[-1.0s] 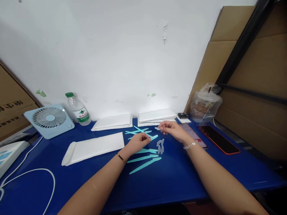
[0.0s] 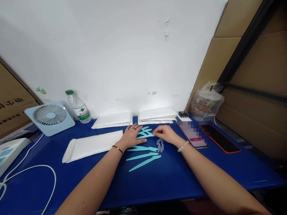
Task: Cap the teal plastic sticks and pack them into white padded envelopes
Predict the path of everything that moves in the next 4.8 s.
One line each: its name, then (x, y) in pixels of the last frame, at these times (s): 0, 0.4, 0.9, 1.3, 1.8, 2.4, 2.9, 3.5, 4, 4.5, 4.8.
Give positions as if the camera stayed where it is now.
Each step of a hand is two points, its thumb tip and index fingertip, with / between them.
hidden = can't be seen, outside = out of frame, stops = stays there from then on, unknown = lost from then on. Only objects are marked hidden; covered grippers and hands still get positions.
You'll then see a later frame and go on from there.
teal plastic stick: (142, 156) (142, 156) (142, 156) (142, 156) (142, 156) (142, 156) (142, 156) (142, 156) (142, 156) (144, 142) (144, 141)
left hand: (146, 140)/(144, 126) (143, 135)/(143, 131) (148, 147)/(145, 147) (143, 136)/(140, 137) (145, 137)/(143, 137) (145, 146)/(142, 146) (141, 137)/(139, 138) (142, 137)/(139, 138) (146, 150)/(145, 145) (140, 143)/(139, 144) (140, 142)/(139, 143)
right hand: (154, 134)/(153, 134) (159, 141)/(158, 140) (158, 138)/(158, 138) (157, 134)/(156, 135) (152, 134)/(150, 135) (162, 137)/(162, 137) (160, 135)/(160, 136) (154, 133)/(152, 135) (156, 136)/(154, 136) (159, 142)/(159, 143) (158, 142)/(159, 142)

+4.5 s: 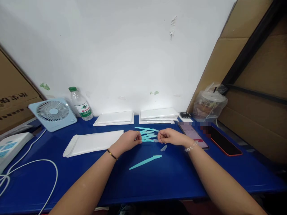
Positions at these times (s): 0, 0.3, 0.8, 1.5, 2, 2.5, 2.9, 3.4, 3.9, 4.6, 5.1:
white padded envelope: (94, 143) (94, 143) (94, 143) (94, 143) (94, 143) (94, 143) (94, 143) (94, 143) (94, 143) (93, 144) (135, 128)
bunch of teal plastic sticks: (148, 133) (148, 133) (148, 133) (148, 133) (147, 136) (148, 144) (152, 154) (150, 169) (152, 148) (172, 140) (167, 129)
teal plastic stick: (146, 161) (146, 161) (146, 161) (147, 147) hidden hidden hidden hidden hidden hidden hidden
teal plastic stick: (145, 141) (145, 140) (146, 134) hidden hidden hidden hidden hidden hidden hidden hidden
small clear plastic cap: (164, 148) (164, 148) (164, 148) (158, 145) hidden hidden hidden hidden hidden hidden hidden
left hand: (141, 142)/(140, 143) (141, 141)/(140, 142) (145, 137)/(144, 133) (144, 148)/(143, 149) (148, 145)/(146, 132) (144, 144)/(143, 141) (149, 151)/(150, 145) (159, 150)/(157, 148) unknown
right hand: (160, 142)/(160, 142) (159, 141)/(160, 142) (158, 136)/(158, 136) (161, 149)/(162, 148) (154, 142)/(154, 136) (150, 144)/(147, 142) (157, 151)/(151, 145) (141, 140)/(139, 143) (148, 158)/(144, 136) (160, 134)/(157, 140) (153, 131)/(156, 132)

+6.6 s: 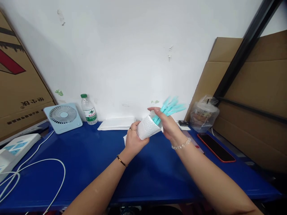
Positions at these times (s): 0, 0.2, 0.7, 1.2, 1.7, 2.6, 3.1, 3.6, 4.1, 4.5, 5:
white padded envelope: (144, 130) (141, 131) (135, 142) (131, 132) (115, 121) (121, 120) stops
white padded envelope: (158, 120) (158, 120) (158, 120) (158, 120) (158, 120) (140, 136) (134, 133) (128, 124) (118, 116) (110, 141) (110, 138)
bunch of teal plastic sticks: (165, 110) (151, 113) hidden hidden hidden hidden hidden hidden hidden hidden hidden
left hand: (147, 136)/(141, 123) (148, 135)/(140, 122) (139, 144)/(149, 134) (132, 133)/(133, 124) (108, 123)/(107, 121) (132, 128)/(134, 125) (119, 124)/(118, 116) (115, 112)/(112, 103) (121, 116)/(115, 100) (136, 148)/(133, 133) (141, 138)/(141, 134)
right hand: (158, 108)/(151, 109) (143, 112)/(142, 106) (147, 127)/(139, 114) (139, 115)/(149, 119) (138, 117)/(138, 115) (148, 148)/(145, 133) (148, 150)/(150, 130) (146, 148)/(144, 135) (147, 147)/(144, 139) (148, 146)/(145, 139) (155, 136)/(152, 133)

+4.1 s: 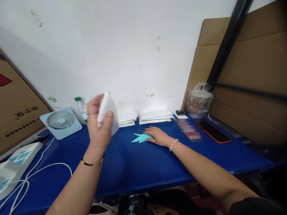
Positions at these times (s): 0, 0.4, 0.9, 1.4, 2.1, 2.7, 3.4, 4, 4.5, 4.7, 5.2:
white padded envelope: (109, 113) (110, 140) (109, 136) stops
bunch of teal plastic sticks: (142, 138) (143, 137) (147, 136) (152, 144) stops
left hand: (114, 113)/(105, 98) (137, 142)/(132, 129) (140, 132)/(139, 128) (147, 142)/(145, 140) (145, 137)/(143, 136) (144, 137)/(143, 136) (145, 135)/(144, 137) (146, 139)/(144, 138) (145, 138)/(143, 139) stops
right hand: (147, 140)/(143, 133) (147, 139)/(144, 133) (153, 129)/(150, 126) (157, 137)/(157, 137) (157, 134)/(158, 134) (159, 135)/(160, 134) (159, 133)/(160, 134) (157, 139)/(159, 138) (156, 136)/(157, 135) (156, 136)/(158, 137) (157, 133)/(158, 133)

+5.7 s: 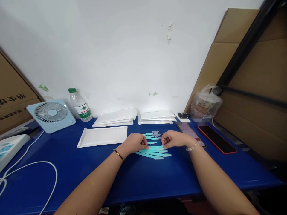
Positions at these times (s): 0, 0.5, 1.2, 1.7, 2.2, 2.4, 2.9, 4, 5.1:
teal plastic stick: (148, 155) (148, 155) (148, 155) (148, 155) (148, 155) (148, 155) (148, 155) (140, 130) (141, 127)
left hand: (148, 149)/(146, 147) (141, 139)/(139, 138) (143, 142)/(141, 140) (146, 146)/(143, 147) (148, 152)/(147, 149) (147, 150)/(145, 152) (141, 141)/(140, 140) (137, 131)/(137, 133) (139, 129)/(139, 130)
right hand: (165, 150)/(165, 147) (162, 138)/(162, 137) (162, 139)/(162, 137) (164, 149)/(165, 148) (165, 137)/(164, 138) (166, 148)/(166, 146) (163, 135)/(163, 136) (162, 128)/(161, 127) (158, 127)/(158, 125)

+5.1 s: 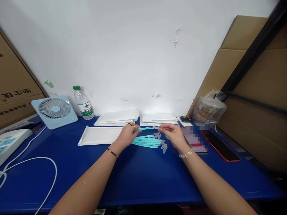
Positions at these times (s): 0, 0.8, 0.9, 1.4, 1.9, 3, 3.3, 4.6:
teal plastic stick: (143, 128) (145, 129) (144, 128) (147, 132) (147, 132) (147, 132) hidden hidden
left hand: (140, 130)/(140, 132) (143, 130)/(144, 131) (141, 129)/(143, 130) (143, 138)/(142, 139) (144, 137)/(143, 137) (144, 139)/(143, 139) (143, 140)/(141, 141) (141, 133)/(140, 134)
right hand: (160, 129)/(160, 127) (158, 130)/(157, 129) (159, 131)/(157, 130) (160, 137)/(159, 137) (156, 137)/(155, 136) (157, 136)/(157, 136) (158, 139)/(158, 139) (157, 129)/(155, 129)

